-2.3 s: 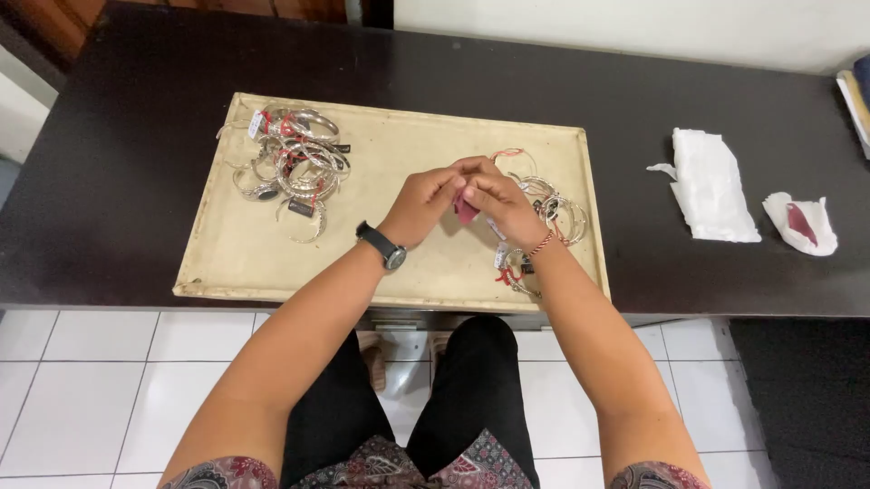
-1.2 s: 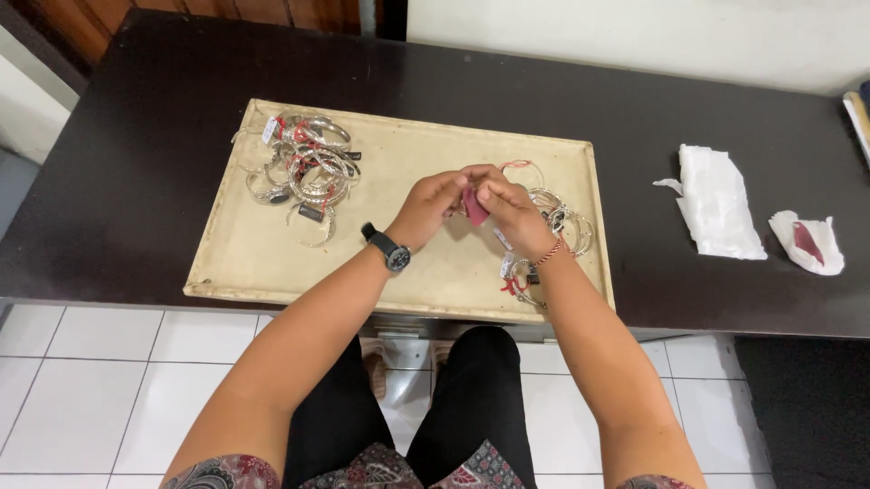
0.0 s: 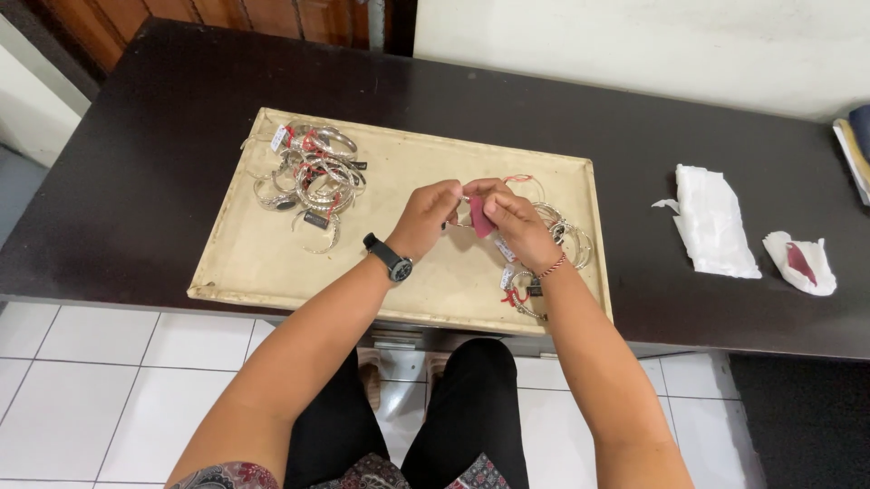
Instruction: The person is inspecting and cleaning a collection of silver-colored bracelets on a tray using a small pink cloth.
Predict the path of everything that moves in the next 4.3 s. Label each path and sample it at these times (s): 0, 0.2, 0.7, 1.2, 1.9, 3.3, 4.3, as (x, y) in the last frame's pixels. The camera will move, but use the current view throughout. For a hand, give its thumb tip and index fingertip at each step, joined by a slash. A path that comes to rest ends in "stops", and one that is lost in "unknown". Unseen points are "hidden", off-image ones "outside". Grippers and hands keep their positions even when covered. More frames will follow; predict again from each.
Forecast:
left hand: (456, 184)/(457, 210) (470, 196)/(480, 216) (474, 199)/(480, 218) (459, 189)/(468, 203) (476, 203)/(491, 209) (470, 190)/(473, 218) (474, 190)/(469, 217)
right hand: (485, 204)/(480, 227) (476, 211)/(479, 232) (478, 208)/(478, 231) (482, 200)/(477, 224) (479, 207)/(479, 229) (477, 209)/(481, 228) (469, 216)/(474, 215)

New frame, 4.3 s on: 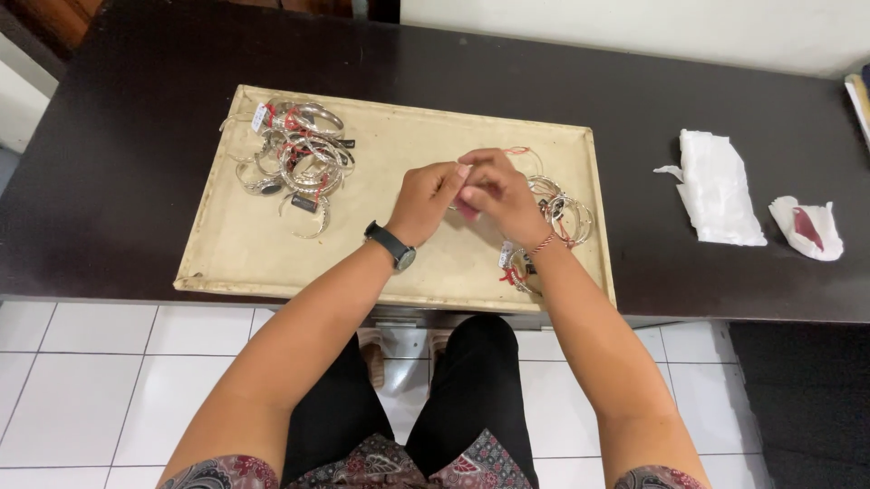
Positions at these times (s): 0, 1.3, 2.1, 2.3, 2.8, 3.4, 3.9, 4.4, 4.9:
left hand: (465, 166)/(461, 195) (456, 154)/(465, 179) (458, 173)/(457, 191) (453, 163)/(461, 174) (448, 160)/(460, 164) (457, 174)/(460, 188) (444, 151)/(464, 171) (456, 174)/(456, 191) (455, 174)/(453, 192)
right hand: (461, 194)/(467, 192) (462, 170)/(466, 188) (468, 182)/(473, 210) (467, 178)/(473, 211) (471, 175)/(474, 213) (465, 183)/(473, 211) (469, 177)/(470, 205) (466, 181)/(473, 214) (465, 183)/(474, 217)

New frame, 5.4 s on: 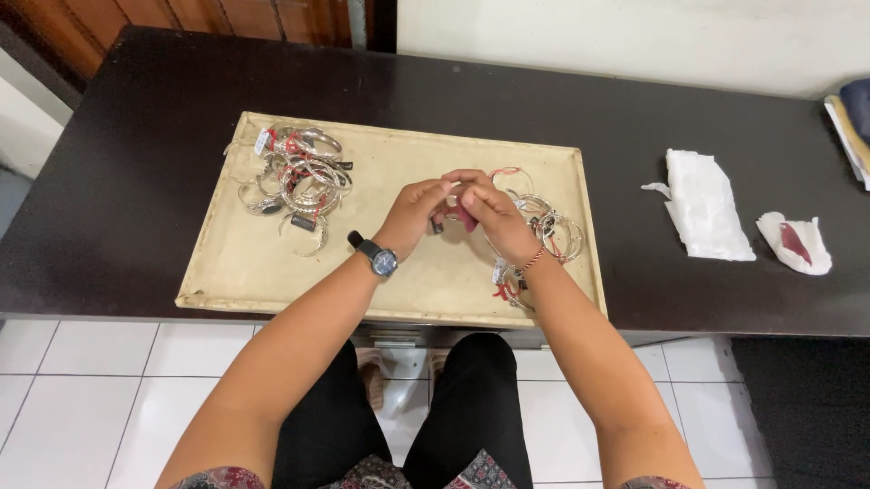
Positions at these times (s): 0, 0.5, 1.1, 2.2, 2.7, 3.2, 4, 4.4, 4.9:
left hand: (448, 186)/(455, 201) (441, 177)/(446, 189) (453, 191)/(458, 203) (452, 184)/(455, 209) (455, 194)/(462, 206) (442, 175)/(449, 199) (442, 181)/(456, 187) (436, 178)/(451, 181) (437, 177)/(453, 180)

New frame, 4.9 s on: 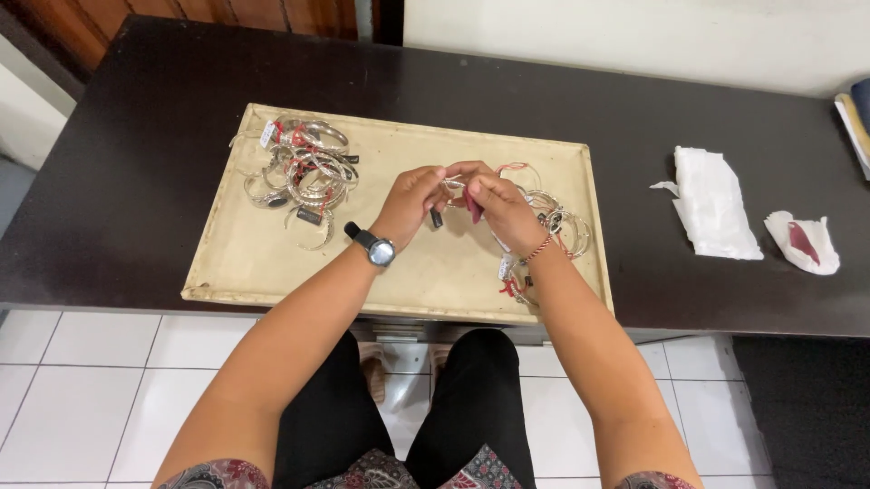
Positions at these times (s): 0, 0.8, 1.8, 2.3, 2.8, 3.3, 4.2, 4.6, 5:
left hand: (442, 171)/(458, 174) (440, 169)/(456, 172) (442, 169)/(460, 173) (442, 173)/(457, 176) (451, 183)/(460, 184) (458, 182)/(471, 183) (453, 184)/(464, 185) (454, 187)/(463, 197) (453, 190)/(462, 195)

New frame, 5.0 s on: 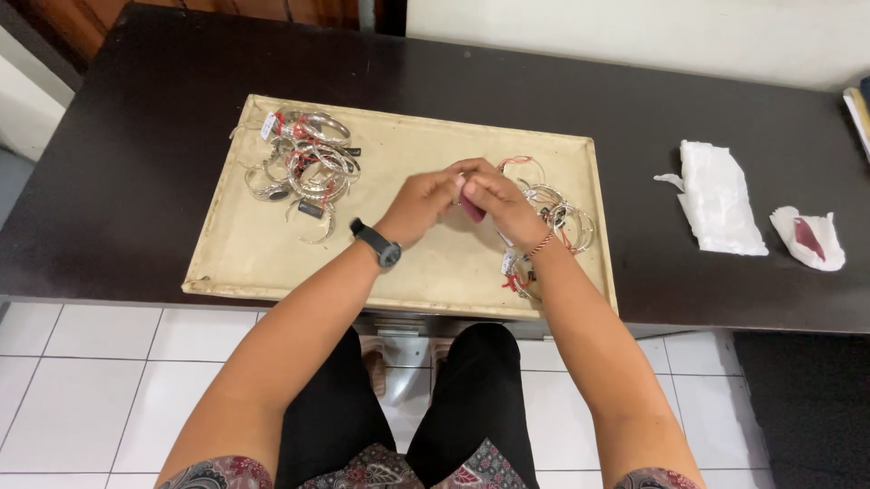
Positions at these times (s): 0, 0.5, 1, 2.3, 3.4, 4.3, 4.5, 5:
left hand: (457, 184)/(466, 190) (452, 168)/(458, 189) (463, 176)/(473, 178) (461, 175)/(471, 179) (445, 164)/(460, 165) (461, 177)/(469, 185) (450, 166)/(461, 176) (445, 161)/(451, 187)

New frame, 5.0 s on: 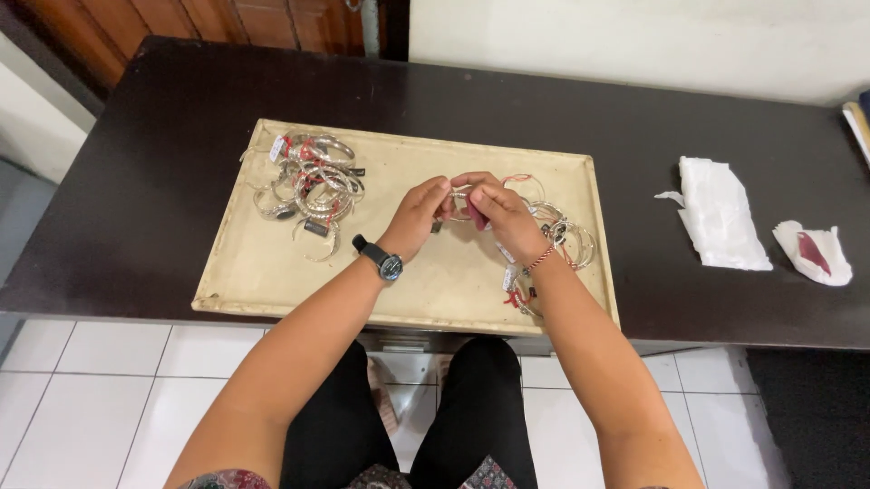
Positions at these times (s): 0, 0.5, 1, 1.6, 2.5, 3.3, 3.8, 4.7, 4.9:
left hand: (448, 180)/(454, 205) (452, 185)/(454, 204) (453, 190)/(458, 204) (452, 190)/(462, 203) (453, 189)/(461, 200) (448, 181)/(459, 184) (447, 179)/(461, 182) (445, 178)/(458, 180) (456, 192)/(466, 198)

